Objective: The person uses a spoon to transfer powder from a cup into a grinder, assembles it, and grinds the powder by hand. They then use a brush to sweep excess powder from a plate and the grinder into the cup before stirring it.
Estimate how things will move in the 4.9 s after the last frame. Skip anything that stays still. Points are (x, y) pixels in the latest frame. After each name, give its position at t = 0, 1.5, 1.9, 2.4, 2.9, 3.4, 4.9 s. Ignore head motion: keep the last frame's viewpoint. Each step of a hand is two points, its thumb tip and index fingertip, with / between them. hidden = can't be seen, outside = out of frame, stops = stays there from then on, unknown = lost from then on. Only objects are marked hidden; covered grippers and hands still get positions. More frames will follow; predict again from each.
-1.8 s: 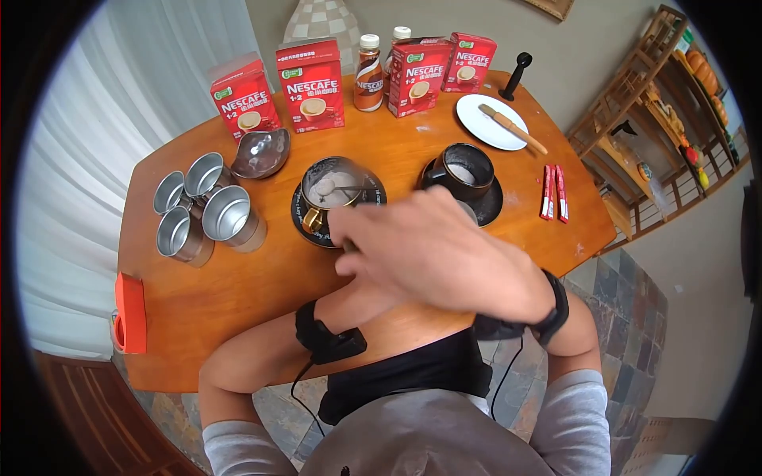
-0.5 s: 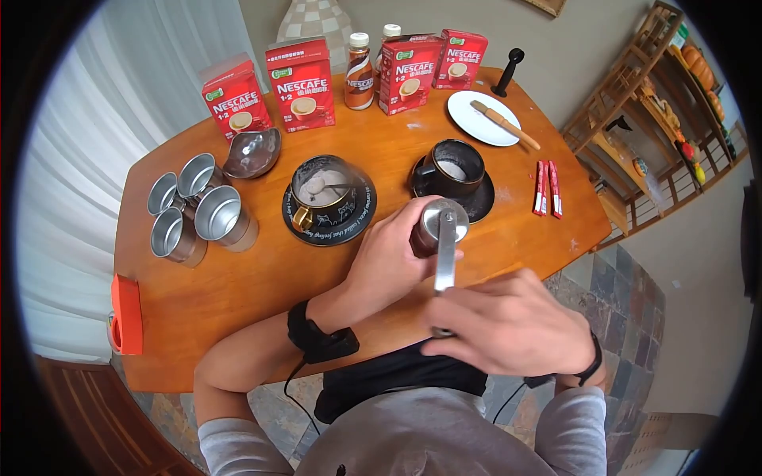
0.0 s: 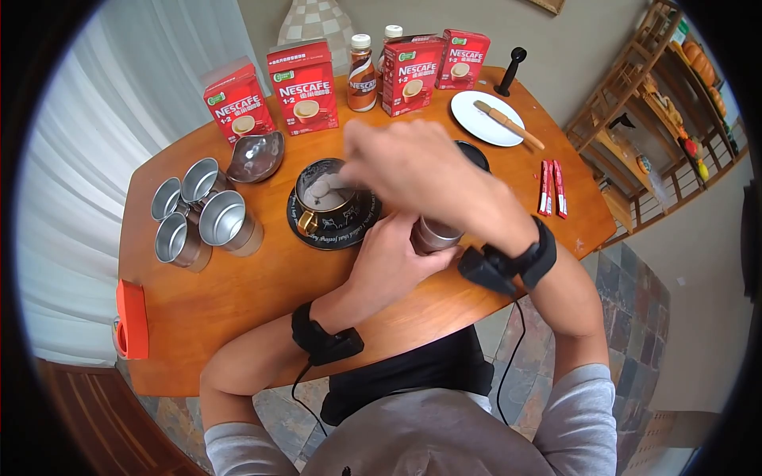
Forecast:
metal crank handle with black knob: hidden (439, 176) (491, 214) (431, 256) (432, 208) (432, 176) (486, 237)
right hand: (351, 170)/(365, 153) (415, 140)/(429, 127) (515, 212)/(531, 201) (408, 337)/(415, 309) (332, 204)/(342, 179) (409, 137)/(420, 123) (513, 271)/(524, 251)

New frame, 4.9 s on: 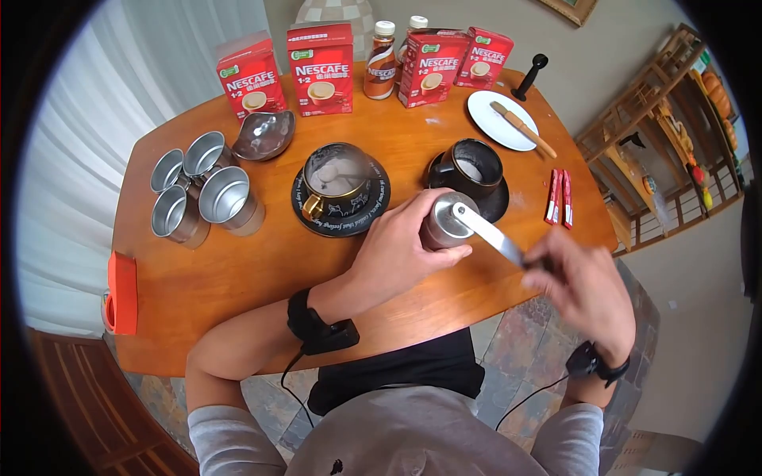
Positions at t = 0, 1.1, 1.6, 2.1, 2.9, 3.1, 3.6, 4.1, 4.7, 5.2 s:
steel coffee grinder body: (449, 221) (449, 220) (451, 221) (449, 220) (453, 222) (450, 220) (450, 220) (448, 218) (451, 218) (449, 198)
metal crank handle with black knob: (498, 240) (451, 260) (468, 178) (446, 257) (501, 243) (443, 260) (474, 178) (440, 248) (491, 191) (492, 194)
left hand: (464, 252)/(451, 196) (464, 252)/(451, 199) (465, 252)/(450, 197) (464, 253)/(451, 199) (465, 256)/(452, 197) (465, 254)/(453, 203) (463, 253)/(452, 204) (463, 252)/(452, 208) (460, 248)/(449, 199) (460, 258)/(452, 212)
right hand: (521, 278)/(534, 258) (428, 343)/(437, 312) (464, 140)/(480, 132) (421, 338)/(432, 313) (520, 281)/(536, 264) (413, 335)/(426, 302) (478, 151)/(491, 139) (410, 322)/(406, 287) (503, 166)/(514, 160) (360, 294)/(375, 264)

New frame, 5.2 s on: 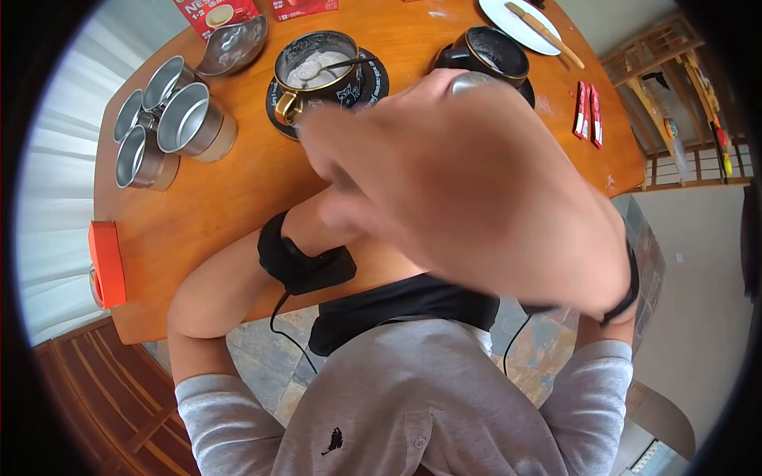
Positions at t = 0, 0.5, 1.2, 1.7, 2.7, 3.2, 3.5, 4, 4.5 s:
steel coffee grinder body: (472, 84) (480, 115) (476, 122) (478, 121) (473, 120) (468, 126) (473, 121) (482, 105) (476, 120)
metal crank handle with black knob: (525, 88) (528, 92) (538, 121) (545, 146) (541, 154) (539, 124) (537, 108) (532, 102) (528, 96)
left hand: (488, 164)/(476, 104) (493, 159)/(472, 84) (489, 159)/(471, 98) (497, 166)/(476, 89) (493, 163)/(475, 91) (486, 160)/(469, 98) (493, 162)/(476, 89) stops
right hand: (350, 216)/(371, 170) (553, 69)/(566, 68) (362, 26)/(380, 3) (572, 192)/(593, 176) (565, 208)/(585, 189) (368, 21)/outside (568, 105)/(583, 101) (343, 207)/(354, 161) (556, 76)/(571, 75)

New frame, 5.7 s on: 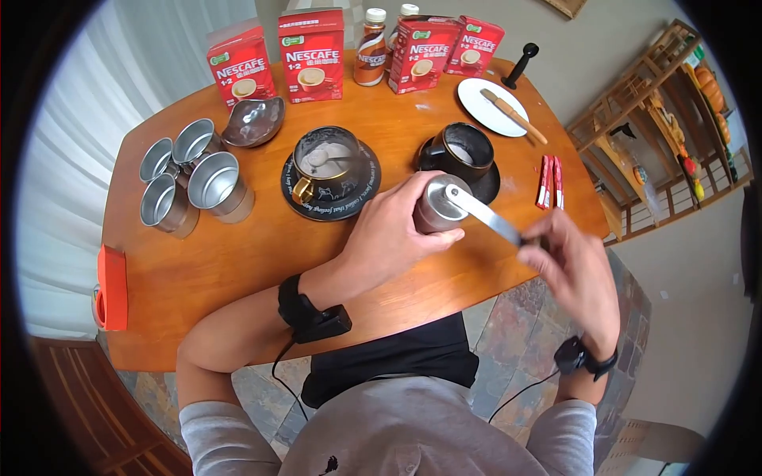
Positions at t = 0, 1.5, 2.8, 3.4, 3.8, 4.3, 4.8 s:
metal crank handle with black knob: (494, 221) hidden (430, 160) (467, 244) (481, 225) (494, 207) (491, 203)
right hand: (518, 253)/(533, 238) (336, 198)/(346, 172) (389, 118)/(403, 104) (469, 320)/(483, 292) (340, 174)/(352, 149) (521, 224)/(535, 213) (336, 233)/(348, 206)

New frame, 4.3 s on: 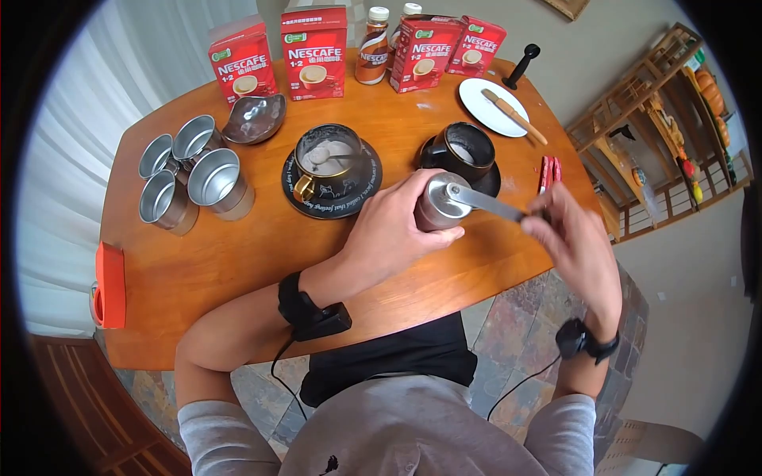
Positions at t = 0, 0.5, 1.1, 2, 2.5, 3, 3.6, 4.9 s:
metal crank handle with black knob: (495, 207) (493, 202) (490, 197) (451, 155) (452, 243) (445, 156) (442, 241) (427, 202)
right hand: (522, 224)/(536, 213) (339, 231)/(351, 204) (520, 200)/(536, 193) (438, 115)/(452, 106) (442, 325)/(448, 296) (429, 114)/(443, 105) (420, 322)/(431, 291) (357, 275)/(371, 241)

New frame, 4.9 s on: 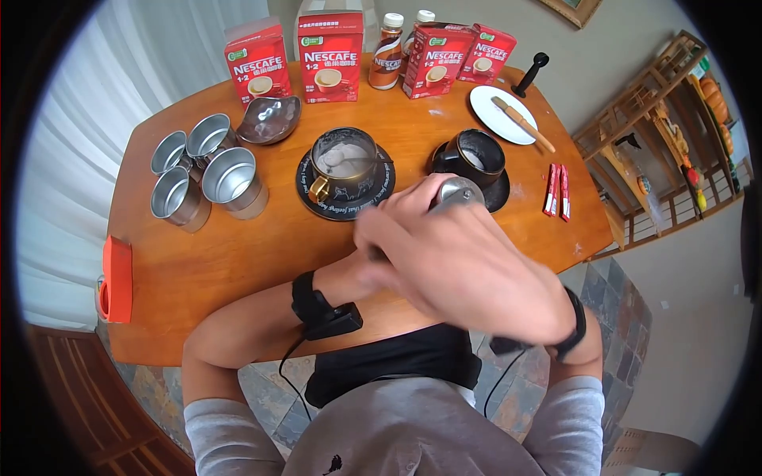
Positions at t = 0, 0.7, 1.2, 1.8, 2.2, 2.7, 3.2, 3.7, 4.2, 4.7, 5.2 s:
steel coffee grinder body: (456, 198) (454, 205) (457, 199) (455, 206) (453, 206) (454, 205) (454, 205) (451, 205) (447, 205) stops
metal crank handle with black knob: (443, 205) (506, 212) (436, 209) (480, 167) (497, 235) (497, 207) (497, 185) (500, 236) (536, 197) (548, 223) (537, 219)
left hand: (462, 240)/(457, 180) (467, 238)/(455, 183) (469, 247)/(460, 194) (466, 236)/(454, 184) (467, 238)/(455, 184) (455, 253)/(458, 200) (468, 237)/(456, 185) stops
right hand: (375, 274)/(390, 240) (530, 228)/(546, 218) (367, 272)/(381, 244) (487, 137)/(501, 131) (513, 286)/(530, 265) (350, 207)/(364, 182) (515, 172)/(531, 167) (500, 268)/(528, 249) (532, 231)/(546, 221) (541, 238)/(552, 244) (534, 231)/(556, 228)

